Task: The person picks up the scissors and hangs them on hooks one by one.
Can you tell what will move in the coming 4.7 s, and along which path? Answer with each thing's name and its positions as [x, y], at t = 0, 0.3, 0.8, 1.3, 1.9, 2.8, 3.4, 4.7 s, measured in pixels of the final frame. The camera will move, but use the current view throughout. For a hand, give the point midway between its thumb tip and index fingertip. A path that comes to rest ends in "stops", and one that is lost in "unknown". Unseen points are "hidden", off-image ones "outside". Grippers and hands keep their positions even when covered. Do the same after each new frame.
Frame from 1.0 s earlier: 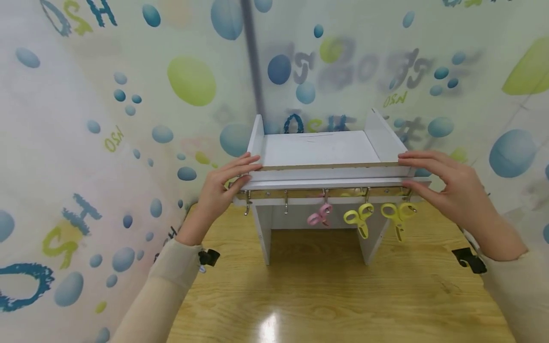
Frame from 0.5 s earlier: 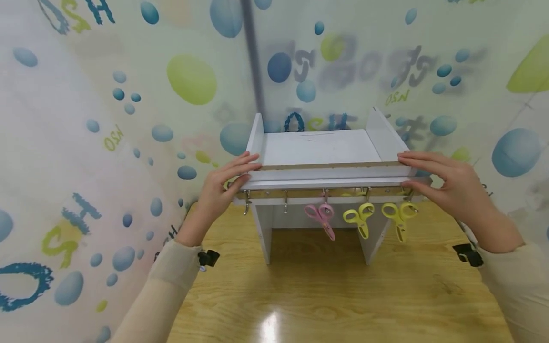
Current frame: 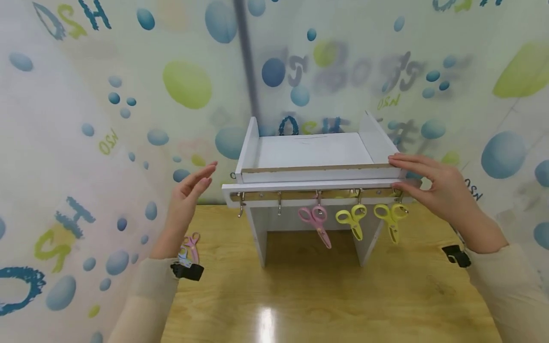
blue scissors: [184, 260] [184, 260] [184, 260] [184, 260] [186, 261] [186, 260] [184, 262] [196, 204]
left hand: [206, 175] [178, 198] [173, 241] [179, 260] [187, 264] [188, 266] [187, 270] [200, 220]

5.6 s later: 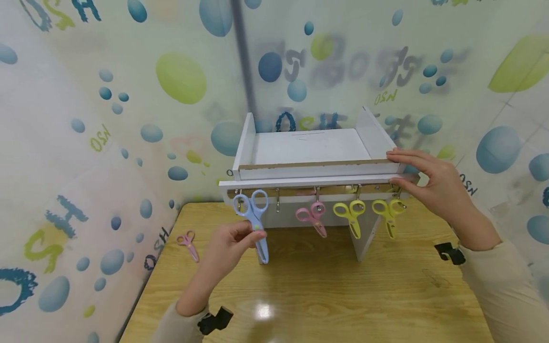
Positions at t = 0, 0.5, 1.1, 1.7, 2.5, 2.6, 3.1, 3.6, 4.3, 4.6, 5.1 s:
blue scissors: [256, 221] [269, 229] [273, 229] [277, 221] stops
left hand: [256, 240] [267, 246] [273, 245] [269, 248] [227, 248] [221, 248] [196, 252] [180, 260] [187, 259] [190, 256] [193, 260]

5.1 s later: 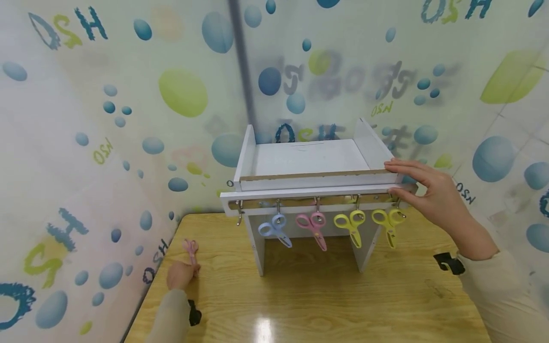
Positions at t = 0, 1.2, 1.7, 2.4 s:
pink scissors: [192, 253] [190, 210] [211, 225] [232, 237]
left hand: [193, 272] [193, 233] [213, 249] [230, 257]

